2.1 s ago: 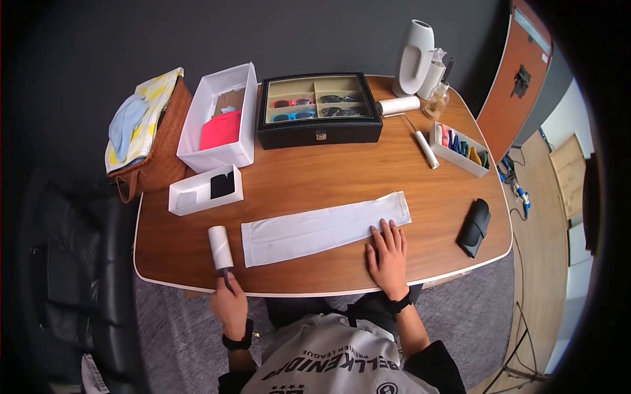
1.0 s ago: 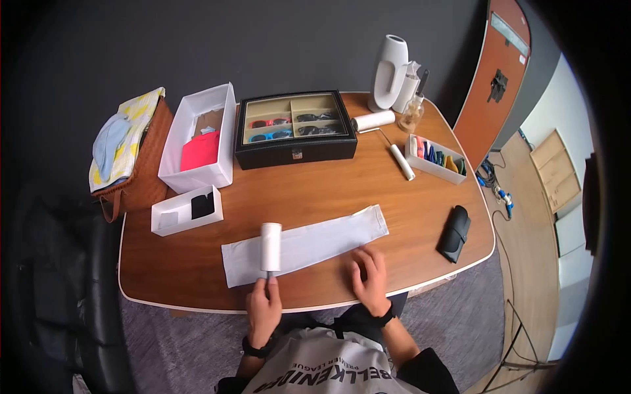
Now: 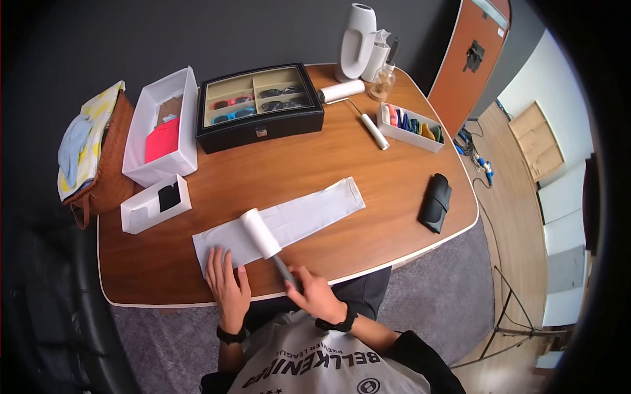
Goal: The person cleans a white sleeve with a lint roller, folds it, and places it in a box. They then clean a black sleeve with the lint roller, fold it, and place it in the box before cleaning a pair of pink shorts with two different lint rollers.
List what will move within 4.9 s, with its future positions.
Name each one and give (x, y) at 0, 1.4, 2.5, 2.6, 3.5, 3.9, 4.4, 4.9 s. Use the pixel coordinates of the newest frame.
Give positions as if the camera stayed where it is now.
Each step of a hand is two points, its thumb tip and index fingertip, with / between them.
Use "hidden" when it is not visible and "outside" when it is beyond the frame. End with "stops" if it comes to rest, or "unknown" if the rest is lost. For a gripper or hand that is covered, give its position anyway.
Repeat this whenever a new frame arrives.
white arm sleeve: (282, 224) (280, 225) (286, 285) (285, 289) (285, 205) (281, 207) stops
lint roller with gray handle: (265, 242) (409, 182) (403, 183) (403, 183) (395, 177) (337, 203) (339, 196) (372, 191)
left hand: (240, 268)/(229, 253) (244, 278)/(226, 257) (222, 313)/(222, 306) (214, 313)/(216, 308) (249, 270)/(236, 246) (245, 268)/(232, 247) unknown
right hand: (286, 285)/(290, 270) (401, 215)/(409, 200) (369, 284)/(365, 276) (371, 281)/(370, 274) (395, 215)/(403, 205) (347, 248)/(351, 236) (356, 239)/(361, 219) (375, 238)/(384, 218)

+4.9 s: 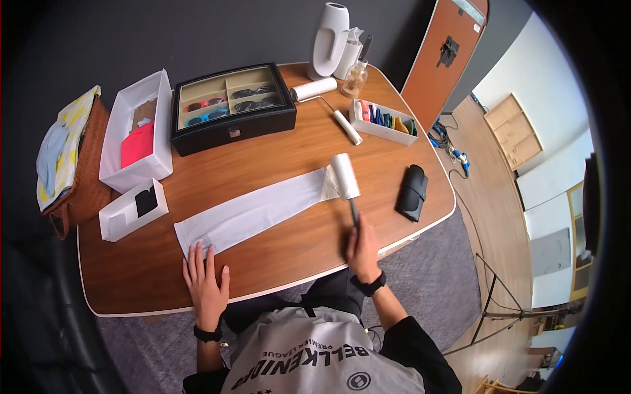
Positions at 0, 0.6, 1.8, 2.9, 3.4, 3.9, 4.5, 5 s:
white arm sleeve: (260, 210) hidden (246, 209) (280, 209) (274, 217) stops
lint roller with gray handle: (347, 185) (353, 187) (222, 244) (259, 222) (170, 242) (219, 247) (218, 244) (181, 255)
right hand: (352, 231)/(361, 211) (363, 227)/(367, 210) (308, 214)/(305, 192) (323, 234)/(325, 214) (323, 235)/(325, 214) (328, 231)/(332, 214) stops

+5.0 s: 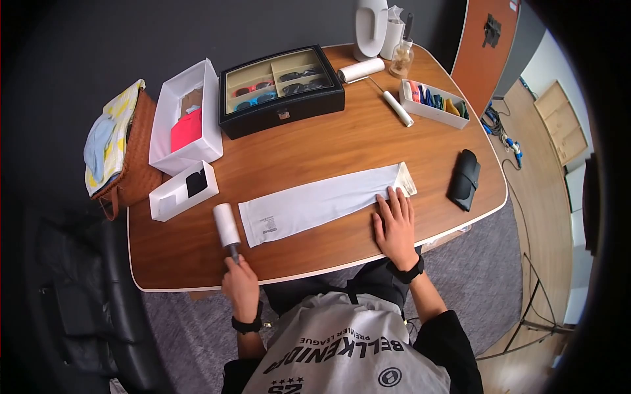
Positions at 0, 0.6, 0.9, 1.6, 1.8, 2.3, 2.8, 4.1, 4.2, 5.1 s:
white arm sleeve: (325, 200) (323, 200) (323, 201) (331, 199) (331, 199) (323, 201) (323, 202) (312, 210) (309, 211) (307, 214)
lint roller with gray handle: (229, 233) (282, 230) (206, 249) (296, 220) (314, 211) (308, 227) (309, 227) (411, 195) (428, 186) (418, 170)
left hand: (245, 256)/(239, 263) (286, 259)/(278, 265) (223, 268)/(221, 274) (315, 258)/(323, 245) (317, 260)/(317, 243) (277, 257)/(262, 241) (285, 256)/(269, 234) (269, 260)/(254, 240) (266, 261)/(251, 242) (224, 248)/(218, 251)
right hand: (377, 215)/(380, 196) (377, 215)/(380, 196) (378, 215)/(382, 195) (320, 279)/(316, 268) (330, 264)/(324, 254) (329, 269)/(333, 258) (328, 270)/(334, 259) (417, 241)/(423, 233) (429, 230)/(434, 223) (433, 204)/(442, 196)

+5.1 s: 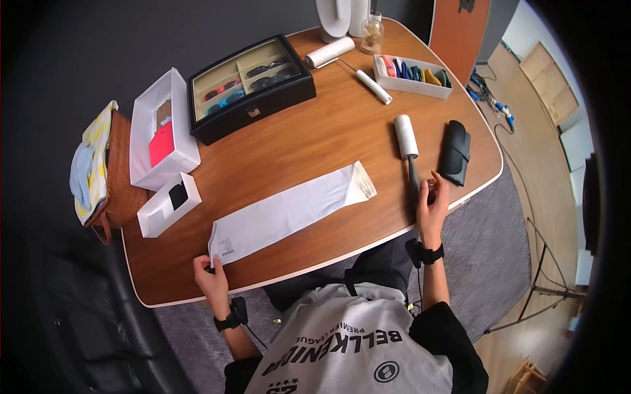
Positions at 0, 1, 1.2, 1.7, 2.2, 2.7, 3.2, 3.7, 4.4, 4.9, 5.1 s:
white arm sleeve: (292, 210) (318, 197) (315, 200) (288, 223) (287, 244) (288, 266) (311, 278) (323, 270) (326, 289) (303, 269) (302, 250)
lint roller with gray handle: (407, 146) (220, 159) stops
left hand: (215, 256)/(209, 260) (343, 215)/(331, 206) (317, 226)/(306, 210) (295, 257)/(278, 235) (307, 275)/(301, 251) (291, 280)/(292, 275) (288, 276)/(287, 263) (310, 282)/(318, 273) (305, 302)/(311, 297) (284, 269)/(290, 257) (274, 240)/(286, 235)
right hand: (423, 183)/(432, 173) (421, 187)/(430, 177) (420, 187)/(428, 177) (359, 208)/(372, 187) (360, 211)/(366, 197) (358, 212)/(362, 201) (334, 239)/(319, 230) (341, 248)/(330, 249) (331, 269)/(317, 277) (329, 256)/(313, 250) (322, 236)/(316, 232)

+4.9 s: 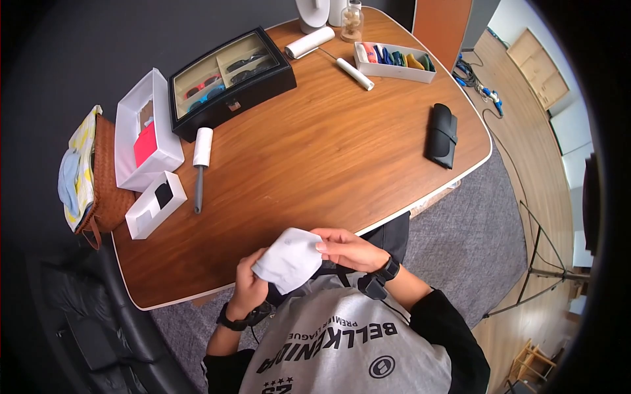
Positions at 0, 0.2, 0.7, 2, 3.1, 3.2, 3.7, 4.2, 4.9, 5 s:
white arm sleeve: (290, 260) (288, 241) (285, 201) (279, 199) (284, 197) (282, 199) (284, 200) (287, 201) (273, 206) (270, 218)
left hand: (270, 261)/(276, 248) (260, 233)/(272, 227) (281, 220)/(279, 202) (251, 175)/(246, 166) (267, 202)/(268, 195) (267, 210)/(269, 203) (283, 227)/(278, 215) (287, 221)/(273, 189) (282, 239)/(268, 211) (269, 233)/(256, 209)
right hand: (316, 246)/(300, 241) (307, 225)/(301, 222) (317, 198)/(310, 179) (272, 163)/(269, 156) (306, 193)/(300, 185) (309, 200)/(302, 193) (317, 217)/(307, 207) (303, 210)/(291, 181) (308, 235)/(294, 210) (308, 246)/(297, 222)

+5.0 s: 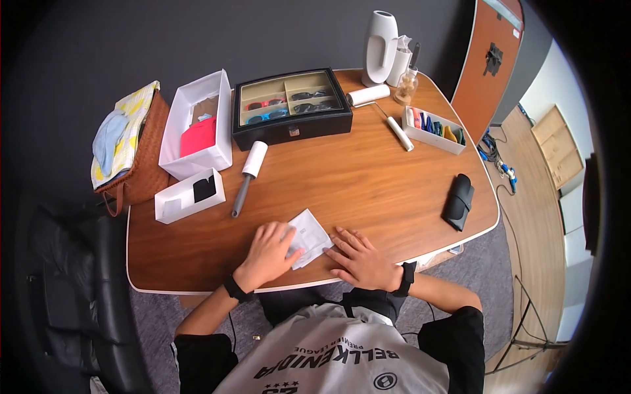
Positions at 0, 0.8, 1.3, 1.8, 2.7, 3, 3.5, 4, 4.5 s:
white arm sleeve: (307, 238) (300, 247) (302, 246) (297, 248) (245, 245) stops
left hand: (300, 252)/(294, 228) (285, 246)/(285, 240) (287, 266)/(290, 257) (290, 288)/(290, 259) (182, 212)/(179, 212) (179, 206)/(169, 202) unknown
right hand: (333, 271)/(329, 248) (316, 238)/(314, 234) (329, 252)/(325, 246) (321, 276)/(310, 250) (333, 269)/(326, 253) outside/(442, 388) outside outside/(463, 393) outside

